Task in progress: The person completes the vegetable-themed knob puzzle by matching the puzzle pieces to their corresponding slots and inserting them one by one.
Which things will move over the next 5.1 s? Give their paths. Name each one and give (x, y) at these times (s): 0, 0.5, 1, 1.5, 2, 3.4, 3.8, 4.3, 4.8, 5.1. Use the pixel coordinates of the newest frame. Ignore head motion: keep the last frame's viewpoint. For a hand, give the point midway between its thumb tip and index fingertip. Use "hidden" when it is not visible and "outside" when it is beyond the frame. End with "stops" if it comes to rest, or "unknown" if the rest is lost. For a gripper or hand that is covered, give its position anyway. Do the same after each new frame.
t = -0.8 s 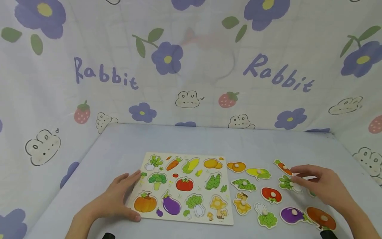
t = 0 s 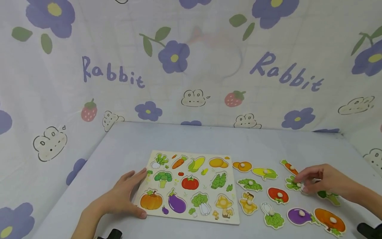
white radish puzzle piece: (297, 185) (297, 185) (288, 173) (216, 163) (174, 160) (158, 161) stops
right hand: (291, 178) (291, 178) (280, 169) (219, 157) (179, 154) (164, 157) stops

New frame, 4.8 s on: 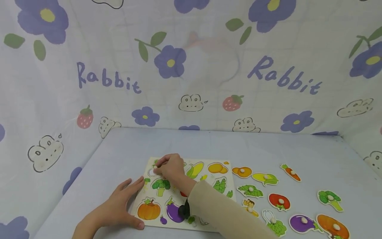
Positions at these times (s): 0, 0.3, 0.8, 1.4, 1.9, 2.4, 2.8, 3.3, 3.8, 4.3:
right hand: (162, 163) (162, 163) (162, 163) (183, 151) (204, 160) (236, 168) (283, 167) (294, 158) (288, 165) (286, 167)

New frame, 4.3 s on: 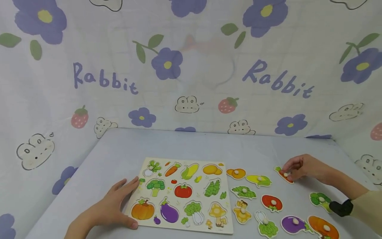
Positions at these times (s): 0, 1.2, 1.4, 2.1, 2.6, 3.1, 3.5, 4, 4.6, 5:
orange carrot puzzle piece: (284, 175) (279, 168) (272, 166) (233, 167) (194, 173) (179, 170) (174, 170) (170, 170) stops
right hand: (279, 169) (274, 164) (267, 161) (232, 161) (197, 165) (184, 163) (179, 163) (175, 164) stops

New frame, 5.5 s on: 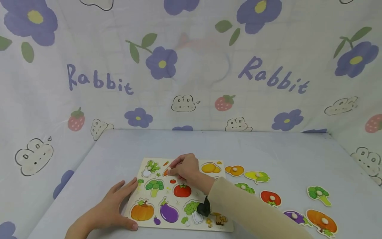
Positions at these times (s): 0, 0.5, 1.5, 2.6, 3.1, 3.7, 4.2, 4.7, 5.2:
right hand: (175, 165) (174, 164) (174, 164) (199, 161) (246, 166) (254, 170) stops

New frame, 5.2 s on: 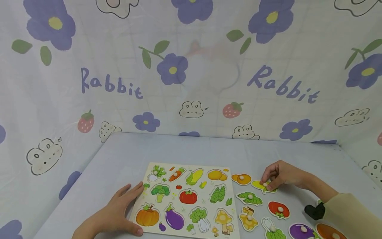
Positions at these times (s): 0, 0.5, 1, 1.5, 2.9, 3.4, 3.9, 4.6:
yellow corn puzzle piece: (264, 186) (264, 186) (264, 186) (264, 186) (241, 176) (216, 176) (199, 178) (194, 177)
right hand: (261, 179) (261, 179) (261, 179) (261, 179) (239, 168) (217, 169) (205, 170) (197, 168)

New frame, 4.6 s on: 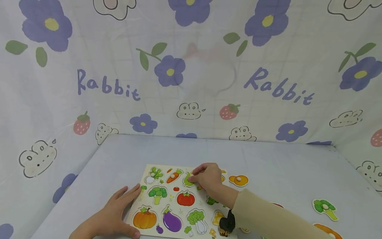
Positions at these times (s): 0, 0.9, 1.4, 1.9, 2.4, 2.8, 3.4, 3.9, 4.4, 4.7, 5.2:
right hand: (195, 170) (195, 172) (195, 171) (195, 171) (195, 171) (195, 171) (195, 171) (195, 171) (198, 168) (218, 168) (236, 174)

